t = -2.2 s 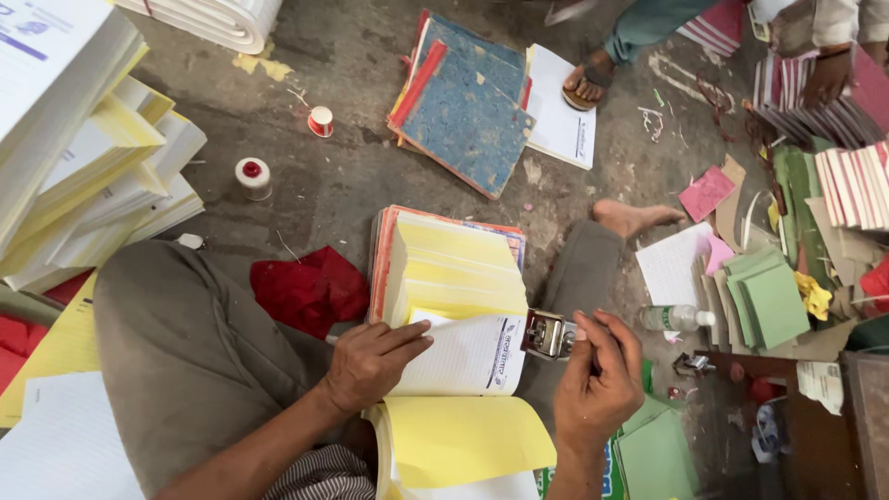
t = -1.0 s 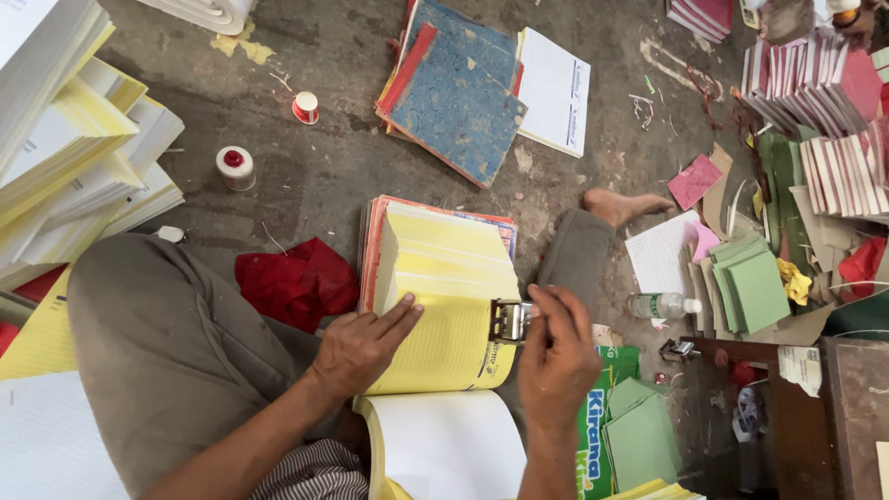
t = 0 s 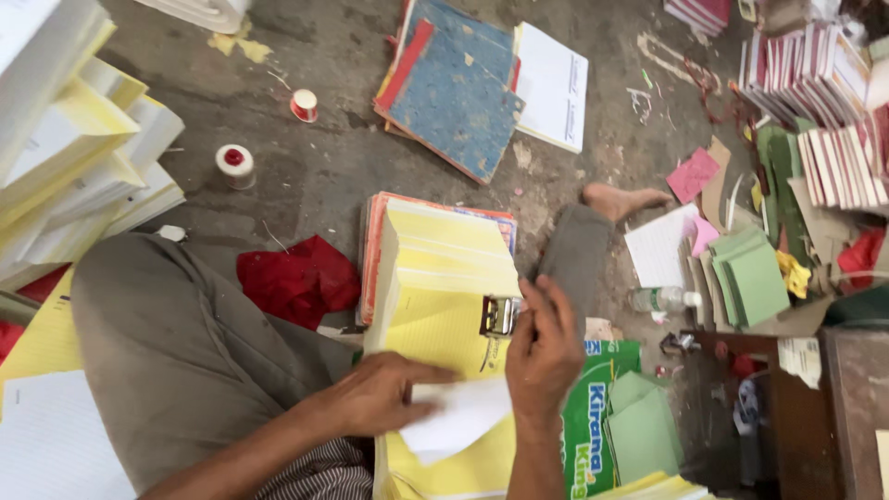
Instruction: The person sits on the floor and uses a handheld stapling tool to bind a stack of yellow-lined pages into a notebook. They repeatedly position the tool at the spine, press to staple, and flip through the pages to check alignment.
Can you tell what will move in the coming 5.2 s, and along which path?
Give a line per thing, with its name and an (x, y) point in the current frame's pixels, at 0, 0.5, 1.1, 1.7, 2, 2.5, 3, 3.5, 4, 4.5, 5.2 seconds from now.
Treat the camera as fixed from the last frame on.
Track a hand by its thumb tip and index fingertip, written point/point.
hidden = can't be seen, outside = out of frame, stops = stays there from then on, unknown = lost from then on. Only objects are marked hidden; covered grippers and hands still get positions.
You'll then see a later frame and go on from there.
metal numbering stamp with dark knob: (506, 317) (533, 325) (510, 326) (538, 324) (516, 324) (508, 324) (508, 330) (507, 331) (505, 325) (500, 323) (515, 322)
stack of yellow and white lined pages: (442, 344) (452, 352) (449, 352) (444, 351) (449, 352) (450, 353) (453, 359) (454, 358) (448, 352) stops
left hand: (420, 384)/(440, 357) (393, 338)/(417, 316) (395, 332)/(423, 307) (408, 369)/(430, 352) (412, 354)/(427, 322) (412, 356)/(434, 326) (413, 366)/(435, 333) (418, 347)/(434, 316) (408, 342)/(431, 310) (399, 331)/(423, 304) (417, 361)/(432, 327)
right hand: (530, 312)/(528, 290) (565, 320)/(565, 300) (531, 319)/(530, 296) (565, 315)/(567, 298) (536, 315)/(534, 290) (529, 316)/(527, 294) (530, 319)/(527, 298) (531, 322)/(527, 299) (525, 317)/(520, 296) (525, 318)/(519, 298) (536, 316)/(535, 294)

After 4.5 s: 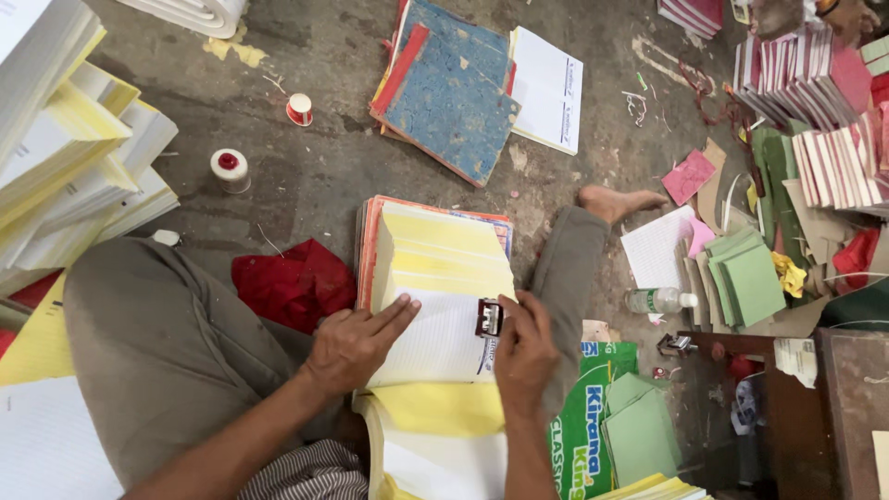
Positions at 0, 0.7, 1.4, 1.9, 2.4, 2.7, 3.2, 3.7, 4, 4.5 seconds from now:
metal numbering stamp with dark knob: (493, 318) (508, 316) (506, 315) (523, 314) (519, 314) (493, 315) (523, 312) (525, 310) (577, 299) (526, 290)
stack of yellow and white lined pages: (438, 346) (440, 348) (442, 346) (440, 346) (442, 346) (439, 345) (440, 344) (440, 339) (451, 349) (458, 346)
left hand: (393, 328)/(416, 301) (412, 358)/(425, 324) (390, 322)/(415, 298) (403, 399)/(439, 367) (418, 374)/(437, 356) (392, 324)/(415, 297) (398, 346)/(423, 327) (388, 320)/(413, 293) (393, 327)/(413, 304) (405, 355)/(413, 341)
right hand: (518, 312)/(511, 292) (528, 310)/(526, 288) (526, 311)/(523, 289) (549, 309)/(548, 289) (545, 314)/(542, 292) (515, 310)/(511, 286) (549, 298)/(550, 279) (548, 310)/(548, 290) (593, 293)/(594, 279) (522, 289)/(521, 278)

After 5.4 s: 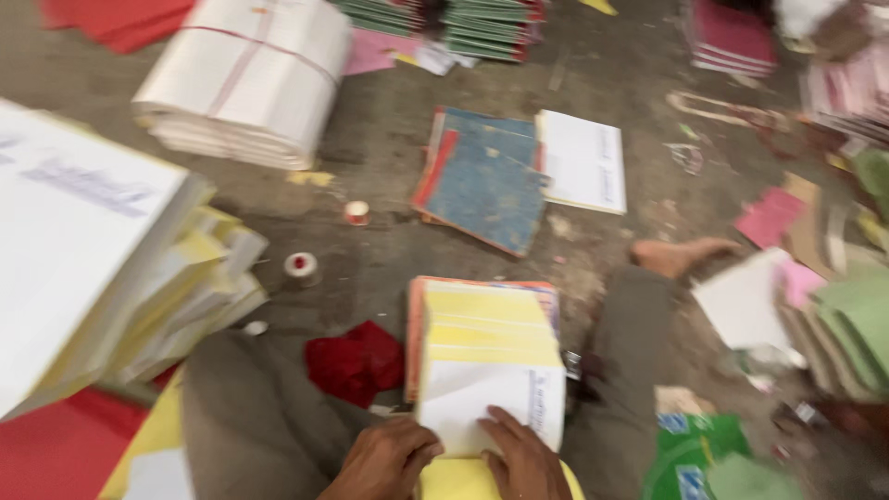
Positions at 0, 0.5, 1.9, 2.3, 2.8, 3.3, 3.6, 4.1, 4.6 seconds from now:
metal numbering stamp with dark knob: (574, 369) (558, 350) (533, 378) (510, 385) (528, 372) (475, 374) (475, 374) (475, 374) hidden
stack of yellow and white lined pages: (490, 407) (473, 391) (455, 387) stops
small white ink bottle with red tip: (300, 268) (300, 268) (300, 268) (300, 268) (300, 268) (300, 268) (250, 274) (303, 252) (471, 286)
small red ink pad insert: hidden hidden hidden hidden (543, 354) (535, 375) (512, 375) (465, 390) (500, 355)
left hand: (435, 446)/(427, 448) (483, 472)/(481, 460) (516, 401)/(540, 378) (493, 398)/(520, 374) (500, 409)/(529, 371) (265, 302)/(201, 292) (267, 269)/(183, 270) (303, 261)/(279, 229) (495, 335)/(514, 322)
right hand: (492, 451)/(483, 417) (558, 349)/(556, 335) (519, 365)/(520, 360) (509, 369)/(507, 366) (554, 346)/(556, 346) (494, 307)/(498, 301) (464, 342)/(465, 338) (482, 386)/(482, 379) (522, 362)/(528, 354)

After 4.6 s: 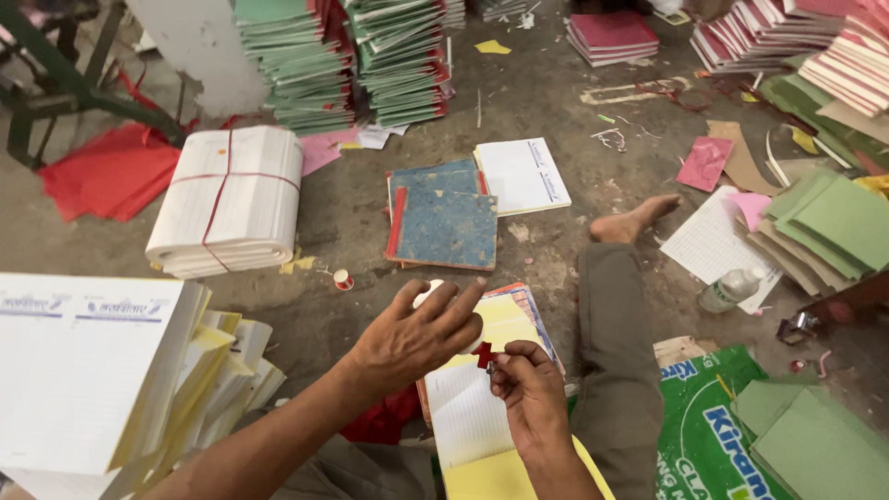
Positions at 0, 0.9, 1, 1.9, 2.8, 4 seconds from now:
small white ink bottle with red tip: (436, 299) (436, 307) (436, 307) (431, 311) (430, 313) (289, 356)
small red ink pad insert: (483, 356) (485, 356) (485, 356) (484, 352) (478, 357) (596, 352)
left hand: (454, 331)/(465, 315) (464, 341)/(475, 335) (462, 342)/(475, 335) (462, 345)/(471, 337) (451, 340)/(463, 334) (311, 348)/(266, 354)
right hand: (504, 356)/(510, 348) (504, 358)/(509, 347) (504, 357)/(509, 347) (504, 357)/(512, 346) (497, 359)/(503, 349) (612, 359)/(621, 348)

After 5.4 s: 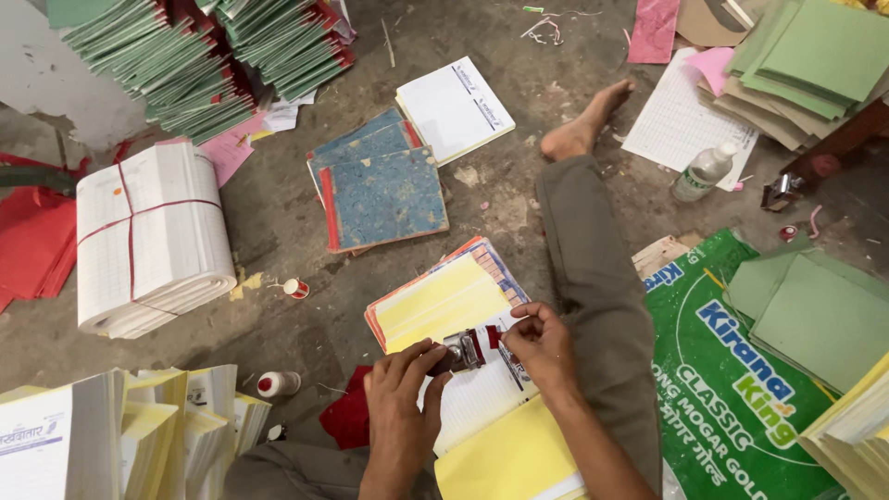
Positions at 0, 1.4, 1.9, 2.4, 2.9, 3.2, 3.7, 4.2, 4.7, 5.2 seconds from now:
metal numbering stamp with dark knob: (457, 353) (453, 359) (528, 304) (523, 310) (509, 307) (509, 307) (526, 312) (467, 337) (451, 365) (431, 358)
stack of yellow and white lined pages: (475, 382) (474, 397) (485, 389) (482, 390) (480, 388) (481, 384) (483, 392) (497, 379) (493, 380) (500, 388)
left hand: (447, 375)/(441, 348) (422, 404)/(394, 373) (394, 401)/(361, 374) (397, 384)/(377, 375) (399, 363)/(399, 386) (404, 368)/(404, 388) (412, 433)/(417, 419) (408, 426)/(411, 389) (402, 422)/(401, 390) (401, 420)/(400, 388)
right hand: (508, 335)/(515, 316) (439, 376)/(439, 353) (528, 290)/(520, 279) (521, 309)/(518, 279) (463, 414)/(456, 409) (453, 408)/(444, 403) (529, 305)/(525, 286) (490, 321)/(484, 305) (470, 348)/(463, 336) (447, 333)/(438, 318)

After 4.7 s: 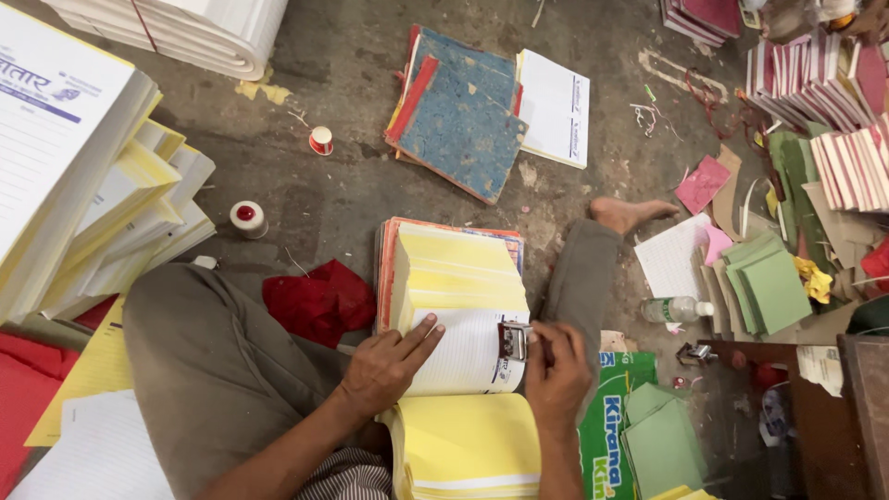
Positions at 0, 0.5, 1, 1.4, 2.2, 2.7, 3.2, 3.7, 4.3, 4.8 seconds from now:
metal numbering stamp with dark knob: (518, 340) (528, 330) (561, 322) (536, 334) (504, 337) (546, 341) (508, 341) (517, 338) (534, 332) (525, 323)
stack of yellow and white lined pages: (460, 353) (456, 362) (460, 357) (456, 366) (457, 363) (458, 366) (457, 371) (461, 361) (456, 368) (455, 360)
left hand: (413, 353)/(437, 327) (411, 350)/(435, 324) (413, 353)/(434, 330) (437, 398)/(448, 380) (416, 356)/(437, 325) (416, 369)/(441, 348) (413, 355)/(435, 328) (411, 348)/(439, 322) (422, 368)/(446, 347) (421, 367)/(442, 350)
right hand: (538, 336)/(541, 323) (550, 318)/(553, 301) (583, 328)/(588, 315) (561, 319)/(561, 305) (528, 324)/(526, 304) (572, 326)/(574, 311) (528, 325)/(527, 306) (539, 327)/(536, 306) (554, 331)/(553, 311) (551, 323)/(551, 305)

